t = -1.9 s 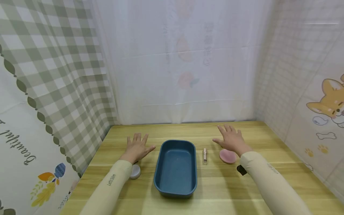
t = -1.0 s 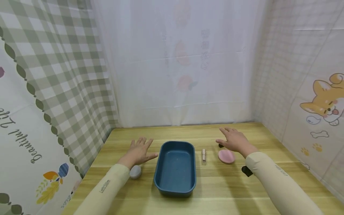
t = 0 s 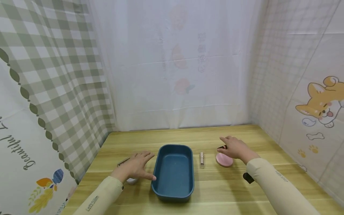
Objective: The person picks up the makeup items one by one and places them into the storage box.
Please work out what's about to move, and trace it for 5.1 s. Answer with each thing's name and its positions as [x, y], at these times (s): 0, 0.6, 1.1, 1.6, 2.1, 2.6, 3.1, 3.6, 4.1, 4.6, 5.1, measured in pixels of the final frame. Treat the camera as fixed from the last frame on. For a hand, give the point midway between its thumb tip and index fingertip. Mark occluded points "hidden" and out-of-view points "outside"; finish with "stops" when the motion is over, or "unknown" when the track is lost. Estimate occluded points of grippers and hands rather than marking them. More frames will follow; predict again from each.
round pink compact: [224, 159] [224, 159] [223, 159] [223, 158] [222, 158] [222, 158] [217, 153] [209, 148] [200, 147] [189, 149] [181, 153]
left hand: [158, 167] [160, 175] [161, 178] [163, 176] [163, 176] unknown
right hand: [223, 146] [225, 154] [227, 160] [227, 163] [227, 162] [226, 162] [222, 156] [214, 152] [204, 150] [193, 152] [185, 157]

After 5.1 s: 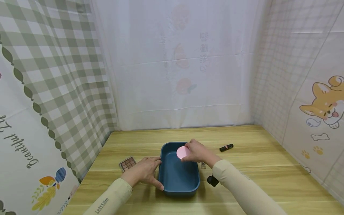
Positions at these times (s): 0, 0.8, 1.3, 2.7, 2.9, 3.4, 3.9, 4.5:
round pink compact: [183, 153] [174, 165] stops
right hand: [186, 156] [178, 169] [176, 168] [193, 139] [198, 138] [211, 142] [211, 151] [209, 161]

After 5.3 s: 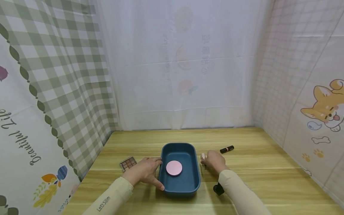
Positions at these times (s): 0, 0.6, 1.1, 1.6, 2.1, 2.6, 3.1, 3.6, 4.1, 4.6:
rose-gold lipstick with clear cap: [203, 159] [204, 158] [204, 157] [204, 155] [205, 149] [201, 145] [196, 142] [189, 141] [184, 142] [179, 147]
right hand: [209, 164] [212, 163] [212, 163] [211, 160] [211, 152] [208, 147] [202, 143] [196, 142] [191, 144] [186, 149]

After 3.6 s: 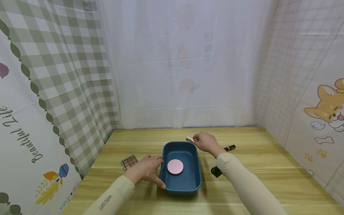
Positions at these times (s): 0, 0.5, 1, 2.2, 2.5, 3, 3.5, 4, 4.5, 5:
rose-gold lipstick with clear cap: [191, 140] [185, 141] [181, 146] [179, 154] [180, 155] stops
right hand: [197, 142] [192, 143] [187, 148] [186, 158] [188, 158] [188, 158] [186, 160] [184, 156] [187, 147] [198, 143]

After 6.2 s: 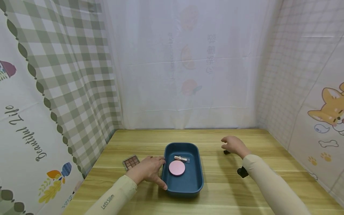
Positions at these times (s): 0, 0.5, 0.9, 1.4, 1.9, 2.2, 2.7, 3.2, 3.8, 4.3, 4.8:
black lipstick: [227, 152] [227, 152] [227, 152] [229, 151] [229, 151] [227, 151] [226, 151] [221, 147] [214, 142] [206, 140] [201, 138]
right hand: [226, 145] [235, 146] [235, 149] [235, 150] [236, 153] [235, 155] [232, 154] [227, 152] [219, 145] [212, 143] [207, 141]

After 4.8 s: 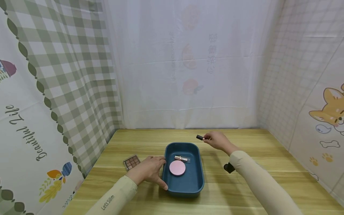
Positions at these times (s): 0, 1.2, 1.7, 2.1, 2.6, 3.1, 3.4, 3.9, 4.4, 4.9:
black lipstick: [202, 139] [193, 139] [190, 142] [188, 144] [186, 148] [185, 152] [185, 153] stops
right hand: [208, 141] [198, 142] [195, 145] [194, 148] [192, 151] [191, 154] [191, 156] [190, 155] [190, 151] [197, 155]

